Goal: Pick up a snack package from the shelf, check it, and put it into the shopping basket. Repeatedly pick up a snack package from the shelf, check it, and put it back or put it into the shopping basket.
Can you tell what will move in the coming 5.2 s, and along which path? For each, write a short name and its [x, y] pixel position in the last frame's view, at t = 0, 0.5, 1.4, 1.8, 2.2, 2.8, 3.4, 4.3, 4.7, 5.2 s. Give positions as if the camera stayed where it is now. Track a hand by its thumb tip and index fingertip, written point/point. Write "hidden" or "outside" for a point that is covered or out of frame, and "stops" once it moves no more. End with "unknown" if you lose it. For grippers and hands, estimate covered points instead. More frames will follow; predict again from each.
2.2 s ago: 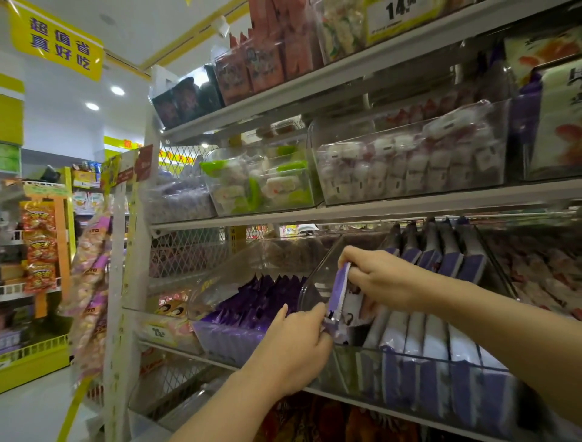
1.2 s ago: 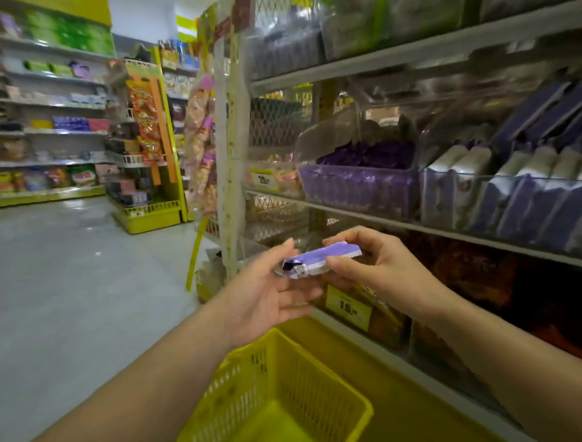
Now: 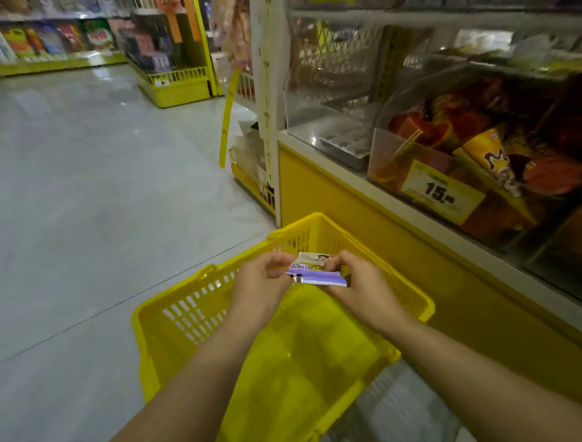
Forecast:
white and purple seaweed roll snack packet: [316, 269] [294, 312] [308, 331] stops
white and purple seaweed roll snack packet: hidden hidden hidden hidden hidden hidden hidden hidden outside [358, 224]
left hand: [290, 276]/[296, 261] [287, 323]/[291, 322] [315, 288]/[320, 273] [522, 101]/outside unknown
right hand: [314, 281]/[326, 275] [304, 328]/[306, 317] [338, 291]/[333, 274] outside unknown

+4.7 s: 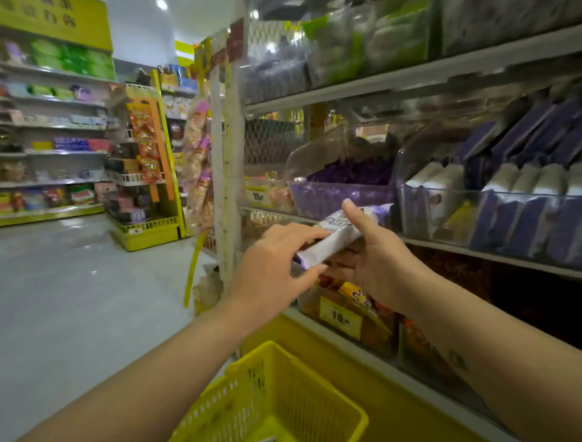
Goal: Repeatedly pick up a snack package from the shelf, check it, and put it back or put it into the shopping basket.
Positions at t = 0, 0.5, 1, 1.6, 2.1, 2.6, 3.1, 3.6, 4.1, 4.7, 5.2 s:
white and purple seaweed roll snack packet: [341, 234] [276, 348] [273, 351] [274, 353] [290, 318] [295, 306] [269, 322] [289, 337] [269, 323] [278, 326] [266, 325]
left hand: [322, 267]/[326, 231] [264, 303]/[264, 297] [263, 322]/[273, 318] [245, 308]/[266, 315] [277, 348]/[282, 328] [264, 330]/[266, 304] [277, 341]/[279, 312] [280, 328]/[282, 308] [247, 306]/[254, 294] [250, 300]/[273, 297] [260, 317]/[265, 299]
right hand: [338, 204]/[319, 225] [273, 327]/[264, 319] [283, 315]/[274, 320] [285, 311]/[270, 326] [299, 312]/[285, 324] [301, 302]/[295, 308] [288, 309]/[286, 297] [299, 298]/[291, 302] [291, 338]/[275, 325] [309, 338]/[294, 331] [290, 343]/[282, 328]

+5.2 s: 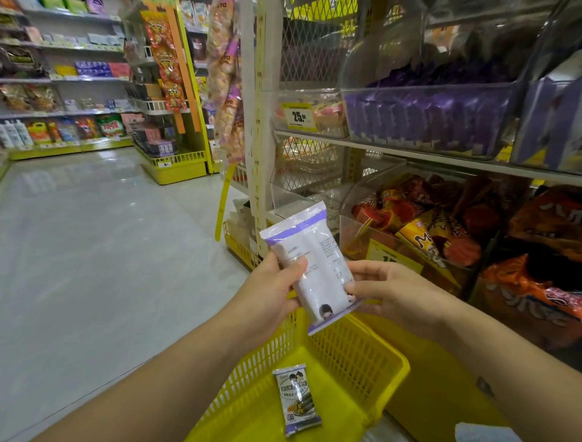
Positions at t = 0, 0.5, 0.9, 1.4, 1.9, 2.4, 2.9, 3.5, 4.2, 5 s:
white and purple seaweed roll snack packet: [312, 268] [321, 254] [316, 256] [310, 267] [331, 257] [525, 164] outside outside outside outside
left hand: [305, 259]/[310, 239] [336, 294]/[319, 229] [318, 284]/[305, 232] [287, 252]/[304, 255] [331, 244]/[342, 232] [554, 139]/[560, 134] outside outside outside [573, 84]/outside
right hand: [341, 291]/[330, 273] [331, 276]/[322, 236] [329, 281]/[320, 236] [327, 291]/[314, 247] [350, 289]/[338, 250] outside outside outside outside outside

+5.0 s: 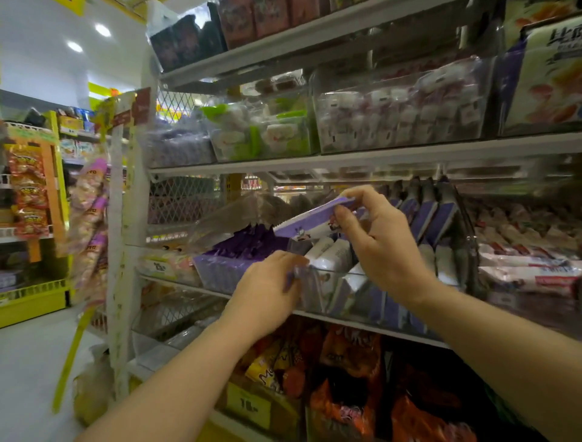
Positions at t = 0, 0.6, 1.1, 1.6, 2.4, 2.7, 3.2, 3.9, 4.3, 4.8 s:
white and purple seaweed roll snack packet: [316, 221] [193, 394] outside outside [191, 422] [197, 411] [199, 406] [158, 413] outside outside
left hand: [301, 274]/[311, 260] [184, 400]/[190, 374] [160, 434]/[172, 416] [149, 434]/[172, 431] outside/[174, 439] outside/[170, 424] outside/[170, 415] outside/[177, 405] outside/[188, 423] [151, 437]/[157, 401]
right hand: [335, 207]/[333, 206] [200, 389]/[209, 352] outside/[177, 441] [195, 423]/outside [196, 430]/[176, 439] [204, 414]/[184, 427] [218, 398]/[194, 408] [176, 433]/[168, 421] [197, 419]/[199, 392] [178, 441]/[181, 379]

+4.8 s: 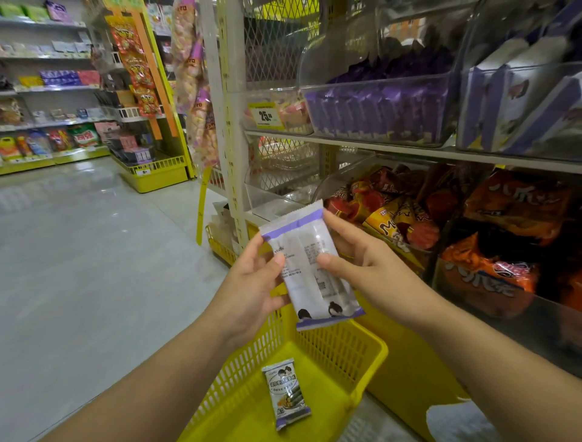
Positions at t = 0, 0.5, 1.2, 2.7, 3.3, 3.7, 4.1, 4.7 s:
white and purple seaweed roll snack packet: [311, 266] [283, 246] [294, 242] [300, 249] [300, 252] [318, 216] [537, 20] outside
left hand: [286, 253]/[287, 226] [257, 237]/[256, 225] [271, 235]/[257, 223] [291, 261]/[287, 228] [302, 235]/[300, 227] [313, 204]/[323, 193] outside/[538, 27] outside
right hand: [316, 256]/[312, 204] [329, 261]/[318, 243] [341, 248]/[345, 238] [304, 267]/[289, 239] [302, 263]/[283, 243] [339, 260]/[340, 194] outside outside

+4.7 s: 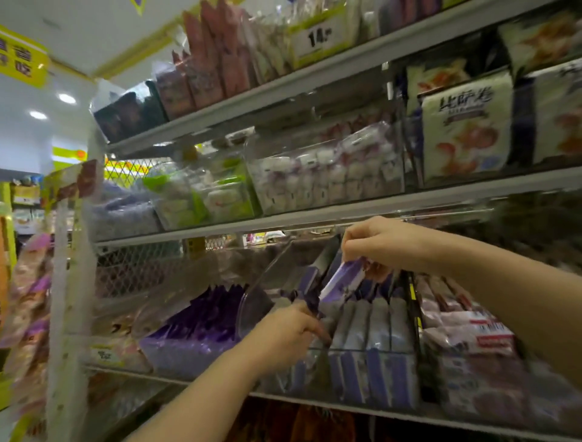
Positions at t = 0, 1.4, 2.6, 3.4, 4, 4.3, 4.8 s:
white and purple seaweed roll snack packet: [343, 278] [318, 346] [325, 337] stops
white and purple seaweed roll snack packet: [341, 351] [341, 351] [307, 266] outside outside outside outside
left hand: [310, 327]/[330, 338] [308, 341]/[320, 325] [307, 351]/[313, 343] outside outside outside outside
right hand: [337, 252]/[341, 264] [324, 336]/[314, 338] [322, 235]/[311, 241] outside outside outside outside

